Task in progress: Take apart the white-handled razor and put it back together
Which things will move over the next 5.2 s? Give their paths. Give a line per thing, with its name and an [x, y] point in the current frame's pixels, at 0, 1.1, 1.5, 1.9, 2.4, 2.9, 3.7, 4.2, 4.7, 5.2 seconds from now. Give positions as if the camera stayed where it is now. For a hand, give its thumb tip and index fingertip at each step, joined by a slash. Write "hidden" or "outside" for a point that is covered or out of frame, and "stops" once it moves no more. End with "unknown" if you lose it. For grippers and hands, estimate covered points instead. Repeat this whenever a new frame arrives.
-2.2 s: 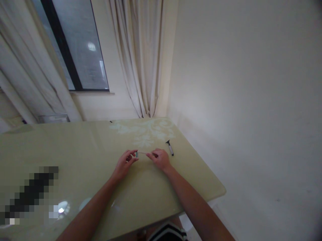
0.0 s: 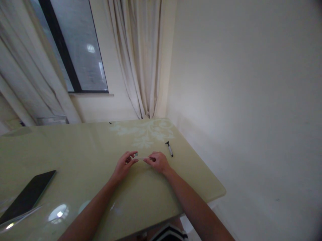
white and black razor handle: [170, 150] [170, 150] [170, 150] [169, 147] [144, 151] [127, 154] stops
razor cartridge with green strip: [136, 156] [161, 149] [161, 149] [143, 154] [121, 154] [117, 154] stops
black razor cartridge: [167, 143] [167, 143] [167, 143] [167, 142] [139, 147] [126, 146] stops
white toothbrush: [144, 159] [177, 142] [176, 142] [173, 145] [173, 145] [173, 145] [154, 146] [136, 150] [140, 152] [138, 151]
left hand: [137, 158]/[137, 152] [162, 152]/[161, 148] [162, 152]/[161, 148] [143, 157]/[143, 154] [120, 156]/[121, 153] [117, 156]/[117, 152] stops
right hand: [144, 156]/[151, 162] [177, 147]/[176, 146] [174, 146]/[176, 143] [170, 147]/[172, 150] [146, 152]/[147, 154] [129, 151]/[132, 154] [159, 150]/[157, 147] [140, 153]/[139, 150] [142, 154]/[140, 151] [138, 153]/[137, 152]

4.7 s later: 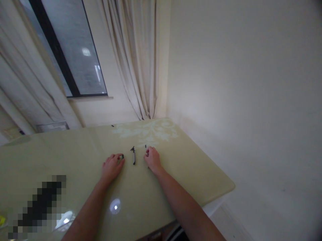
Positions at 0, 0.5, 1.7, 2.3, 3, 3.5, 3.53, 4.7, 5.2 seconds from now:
white and black razor handle: [134, 156] [134, 156] [134, 156] [134, 156] [134, 156] [134, 156] [134, 156] [153, 161] [155, 162]
black razor cartridge: [132, 148] [132, 148] [132, 148] [132, 148] [132, 148] [132, 148] [132, 148] [148, 161] [148, 162]
white toothbrush: [147, 153] [145, 152] [144, 162] [147, 160] stops
left hand: [123, 159]/[122, 155] [123, 159]/[122, 156] [137, 161]/[128, 167] [137, 159]/[129, 165] [138, 159]/[130, 163] [135, 157]/[132, 162] [134, 157]/[132, 162] [148, 162]/[149, 154] [147, 164]/[149, 156]
right hand: [147, 155]/[146, 153] [143, 155]/[142, 154] [144, 153]/[143, 154] [144, 152]/[145, 155] [145, 150]/[148, 157] [146, 151]/[152, 157] [146, 151]/[152, 157] [150, 162]/[153, 163] [150, 163]/[154, 167]

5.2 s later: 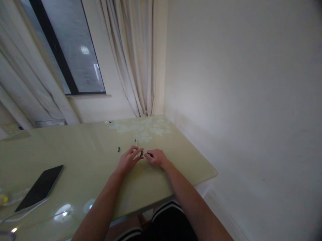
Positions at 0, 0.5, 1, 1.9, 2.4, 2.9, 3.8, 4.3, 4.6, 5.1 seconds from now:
white and black razor handle: [148, 154] [148, 153] [148, 154] [164, 141] [169, 141] [162, 143] [150, 149] [151, 150] [150, 149] [146, 153]
razor cartridge with green strip: [119, 149] [119, 149] [119, 149] [119, 149] [119, 149] [118, 148] [143, 155] [143, 156] [141, 153] [138, 152]
black razor cartridge: [141, 154] [142, 152] [142, 152] [158, 144] stops
left hand: [141, 156]/[143, 149] [143, 154]/[143, 148] [144, 153]/[143, 148] [157, 147]/[157, 143] [145, 144]/[144, 139] [120, 151]/[117, 147] [146, 159]/[144, 152] [146, 159]/[145, 151] [144, 158]/[143, 150] [141, 156]/[140, 148]
right hand: [143, 155]/[148, 159] [144, 154]/[148, 159] [144, 154]/[148, 159] [161, 139]/[161, 143] [165, 139]/[163, 143] [158, 141]/[159, 145] [144, 154]/[145, 155] [144, 154]/[146, 155] [146, 150]/[145, 155] [146, 151]/[143, 160]

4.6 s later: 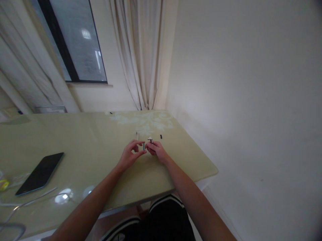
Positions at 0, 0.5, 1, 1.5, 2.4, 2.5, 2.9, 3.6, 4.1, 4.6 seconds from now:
white and black razor handle: [151, 143] [148, 147] [151, 144] [150, 144] [147, 152] [147, 153] [150, 143] [147, 145] stops
razor cartridge with green strip: [144, 147] [141, 145] [143, 148] [144, 148] [140, 151] [140, 151] [137, 143] [139, 144] stops
left hand: [146, 151]/[144, 143] [142, 149]/[141, 141] [145, 153]/[146, 144] [145, 153]/[146, 142] [144, 149]/[146, 151] [144, 149]/[146, 151] [139, 146]/[140, 139] [141, 149]/[141, 140] stops
right hand: [148, 143]/[146, 148] [148, 145]/[144, 153] [146, 148]/[145, 148] [145, 149]/[144, 149] [144, 153]/[143, 149] [144, 154]/[142, 149] [148, 144]/[147, 143] [145, 147]/[143, 147] stops

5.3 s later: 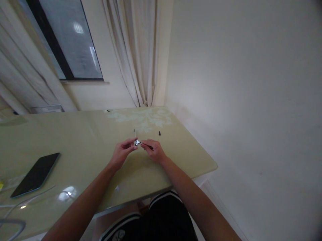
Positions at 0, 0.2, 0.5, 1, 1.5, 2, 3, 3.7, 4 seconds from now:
white and black razor handle: [145, 145] [145, 145] [145, 143] [145, 134] [152, 128] [167, 129] stops
razor cartridge with green strip: [136, 143] [136, 143] [136, 144] [138, 140] [148, 133] [164, 130] [165, 127] stops
black razor cartridge: [159, 133] [159, 133] [159, 133] [159, 133] [159, 133] [159, 133] [159, 133] [141, 142] [144, 147]
white toothbrush: [135, 135] [135, 135] [135, 135] [135, 135] [135, 135] [135, 139] [172, 122] [151, 134] [148, 137]
left hand: [138, 147]/[137, 139] [138, 148]/[137, 139] [138, 149]/[138, 140] [140, 143]/[140, 138] [137, 145]/[136, 143] [135, 149]/[132, 154] [160, 139]/[158, 134] [139, 140]/[142, 146] [145, 144]/[146, 147]
right hand: [141, 146]/[138, 144] [141, 146]/[138, 144] [141, 147]/[138, 146] [143, 141]/[142, 143] [153, 135]/[152, 136] [168, 131]/[168, 134] [168, 123]/[167, 130] [145, 140]/[145, 142] [143, 144]/[145, 145]

